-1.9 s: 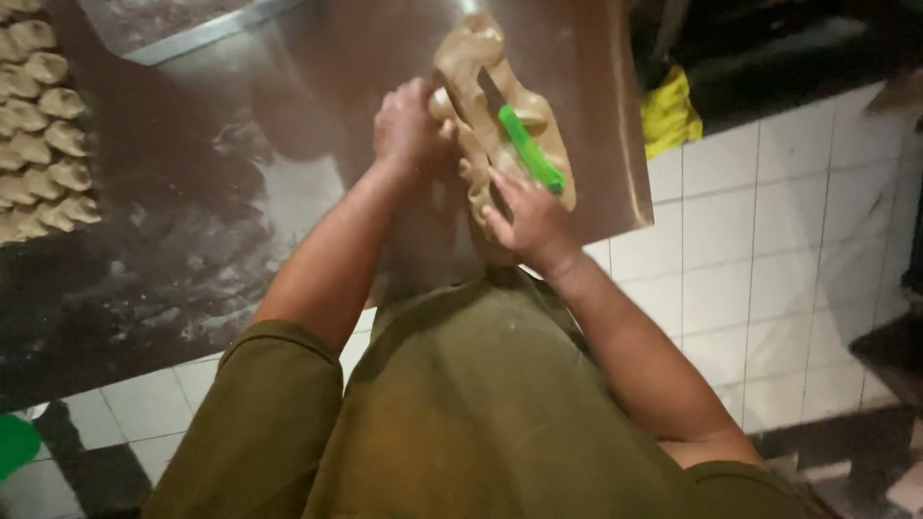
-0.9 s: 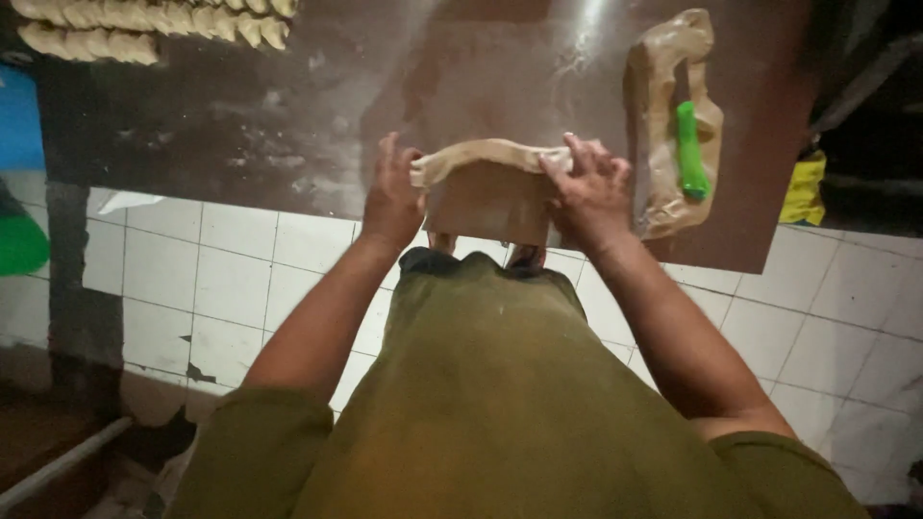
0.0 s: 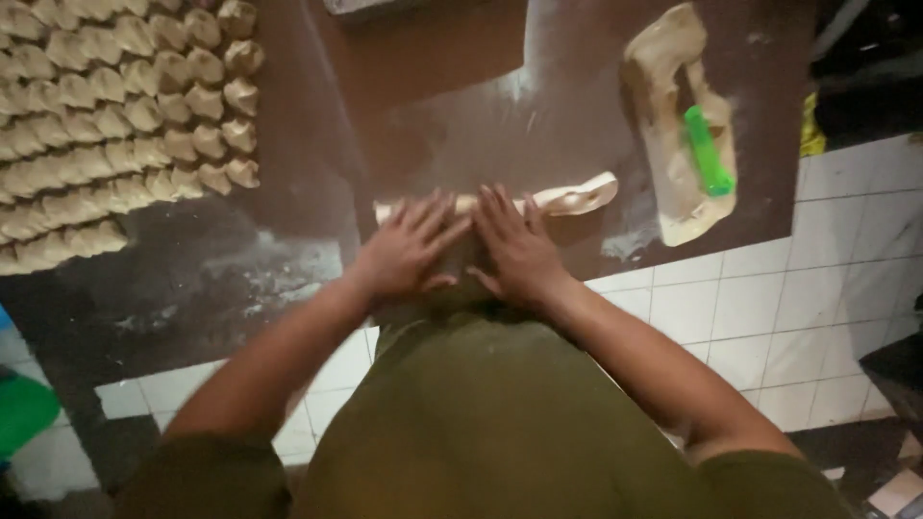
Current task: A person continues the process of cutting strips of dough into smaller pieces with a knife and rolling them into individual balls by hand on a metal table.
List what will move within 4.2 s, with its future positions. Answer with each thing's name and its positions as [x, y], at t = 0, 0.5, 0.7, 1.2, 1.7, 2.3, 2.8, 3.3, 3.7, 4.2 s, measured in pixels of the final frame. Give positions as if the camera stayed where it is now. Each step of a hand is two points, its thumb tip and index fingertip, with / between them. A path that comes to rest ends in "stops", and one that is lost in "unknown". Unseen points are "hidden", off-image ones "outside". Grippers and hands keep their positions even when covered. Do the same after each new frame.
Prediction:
long dough strip: [493, 205] [482, 171] [445, 237] [206, 320] [229, 314] [242, 314] [218, 334] [174, 346] [144, 357] [142, 348]
left hand: [449, 265]/[467, 212] [453, 209]/[435, 181] [432, 268]/[423, 247] [164, 353]/[144, 333] [256, 300]/[212, 263] [277, 330]/[269, 311] [311, 330]/[310, 310] [267, 334]/[232, 290] [211, 334]/[216, 338] [203, 297]/[137, 265]
right hand: [488, 259]/[493, 190] [533, 183]/[523, 149] [481, 228]/[479, 207] [300, 318]/[280, 292] [246, 274]/[237, 225] [359, 297]/[337, 259] [294, 321]/[295, 313] [215, 320]/[230, 304] [222, 247]/[189, 212] [182, 263]/[185, 251]

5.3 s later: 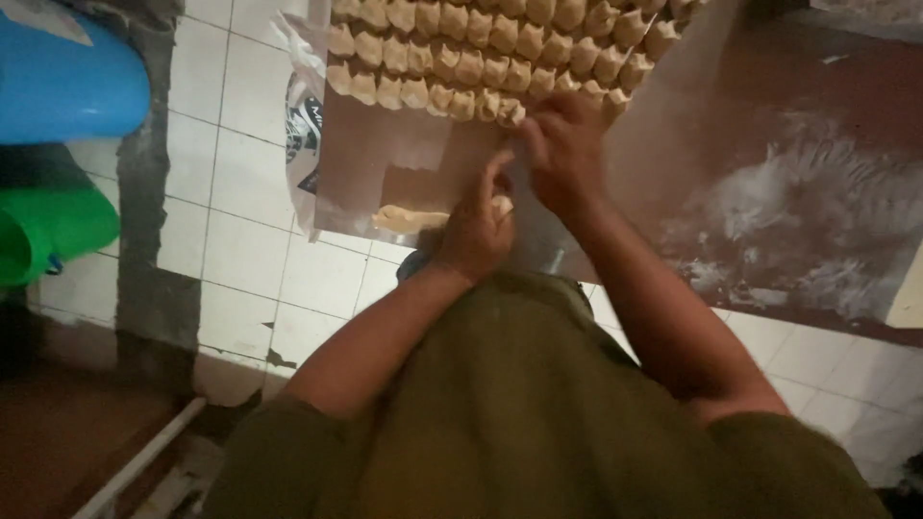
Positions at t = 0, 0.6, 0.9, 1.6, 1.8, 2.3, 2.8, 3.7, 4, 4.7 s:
long dough strip: [438, 221] [442, 226] [452, 230] [444, 220] [445, 225] [436, 220] [436, 209] [414, 212] [417, 213] [433, 220]
left hand: [513, 208]/[517, 170] [537, 232]/[524, 229] [540, 218]/[545, 211] [532, 232]/[523, 221] [535, 231]/[528, 226] [513, 222]/[519, 145] [514, 252]/[504, 241] [477, 236]/[480, 221] [498, 237]/[501, 203] [483, 224]/[489, 193]
right hand: [520, 136]/[525, 126] [545, 193]/[560, 198] [535, 149]/[543, 112] [545, 200]/[552, 210] [560, 169]/[581, 151] [507, 203]/[516, 190] [527, 198]/[550, 205] [490, 208]/[500, 198] [489, 208]/[504, 216] [617, 151]/[610, 172]

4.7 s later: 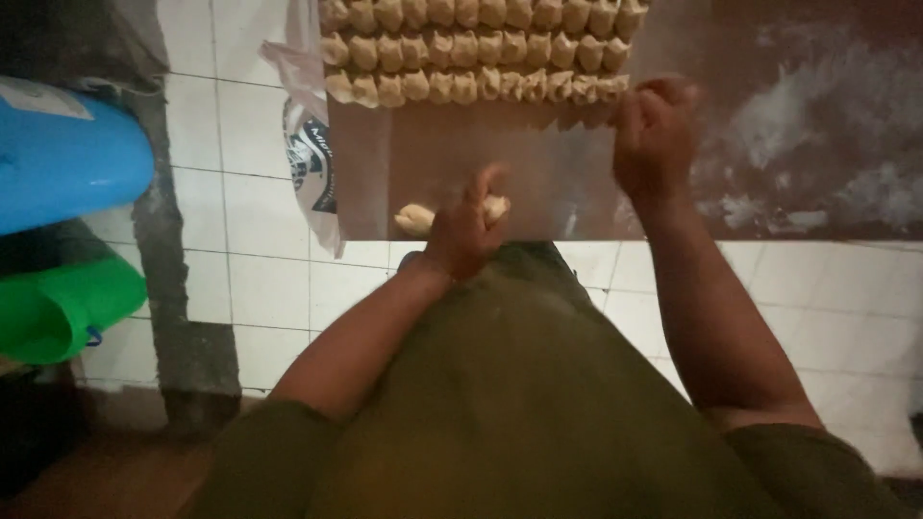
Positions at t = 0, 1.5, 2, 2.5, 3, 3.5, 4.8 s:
long dough strip: [450, 216] [400, 212] [429, 198] [497, 183] [455, 204] [394, 216] [429, 217]
left hand: [500, 210]/[500, 178] [406, 208]/[412, 196] [448, 195]/[410, 152] [515, 199]/[490, 190] [470, 201]/[464, 214] [397, 210]/[404, 198] [439, 223]/[436, 235]
right hand: [619, 109]/[616, 132] [373, 161]/[327, 119] [429, 195]/[414, 186] [482, 204]/[479, 175] [452, 190]/[462, 189] [373, 136]/[368, 110] [430, 151]/[425, 114]

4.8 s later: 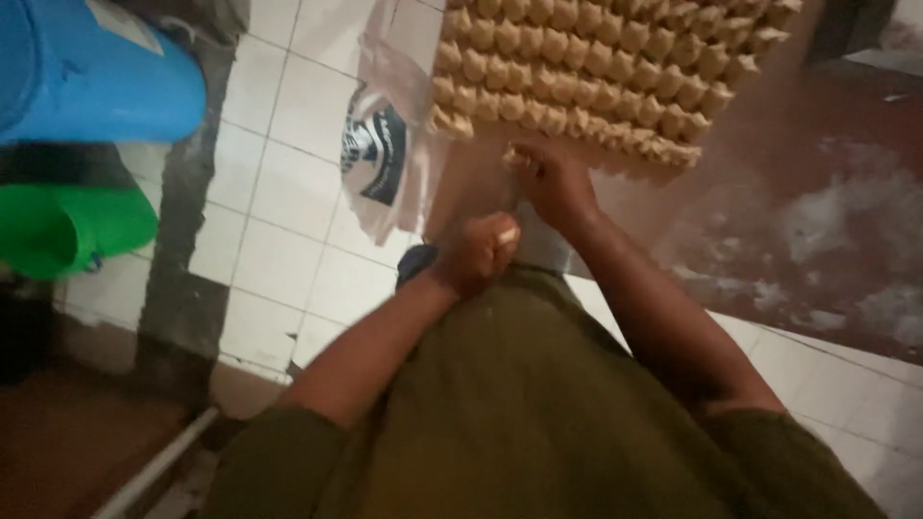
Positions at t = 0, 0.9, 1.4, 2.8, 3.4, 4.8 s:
long dough strip: [506, 235] [531, 231] [530, 270] [577, 256] [554, 211] [551, 231]
small dough piece: [513, 156] [486, 139] stops
small dough piece: hidden hidden [534, 171] [507, 147] stops
left hand: [516, 243]/[505, 253] [546, 249]/[536, 235] [530, 250]/[515, 259] [582, 286]/[566, 252] [581, 241]/[574, 226] [557, 250]/[552, 232]
right hand: [513, 176]/[519, 142] [531, 226]/[534, 207] [521, 188]/[536, 177] [590, 250]/[582, 236] [584, 209]/[587, 213] [552, 223]/[561, 216]

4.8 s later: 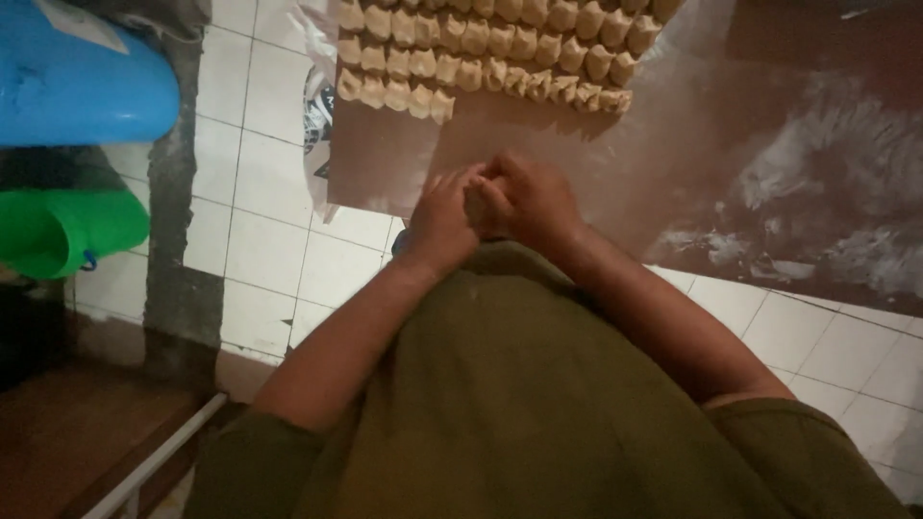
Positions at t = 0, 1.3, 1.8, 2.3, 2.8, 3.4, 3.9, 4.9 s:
long dough strip: [479, 190] [480, 218] [724, 305] outside outside hidden hidden hidden
left hand: [488, 210]/[484, 192] [465, 227]/[487, 205] [725, 314]/[713, 298] outside outside outside outside outside
right hand: [476, 182]/[488, 173] [576, 296]/[583, 291] [691, 403]/[686, 405] [782, 449]/[771, 450] outside outside outside outside

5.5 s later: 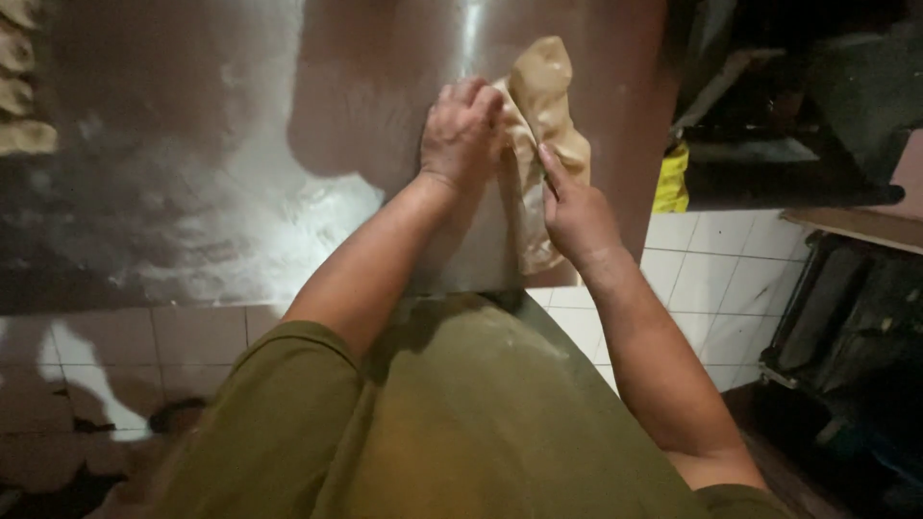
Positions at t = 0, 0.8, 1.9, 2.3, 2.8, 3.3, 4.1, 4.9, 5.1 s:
green-handled knife: [542, 161] [562, 315] [580, 192] stops
thick dough strip: [519, 173] [528, 196] [496, 207] [473, 204] [226, 253] [151, 247] [121, 252] [139, 216] [149, 262]
left hand: [501, 122]/[500, 111] [513, 251]/[520, 241] [417, 261]/[414, 232] [440, 233]/[442, 207] [173, 300]/[154, 258] [143, 280]/[97, 221] [97, 330]/[86, 261] [161, 266]/[138, 188] [171, 311]/[152, 286]
right hand: [546, 184]/[535, 141] [573, 333]/[564, 293] [526, 246]/[545, 215] [502, 246]/[523, 196] [332, 281]/[293, 227] [189, 262]/[172, 217] [174, 282]/[169, 212] [211, 202]/[226, 133] [300, 274]/[263, 235]

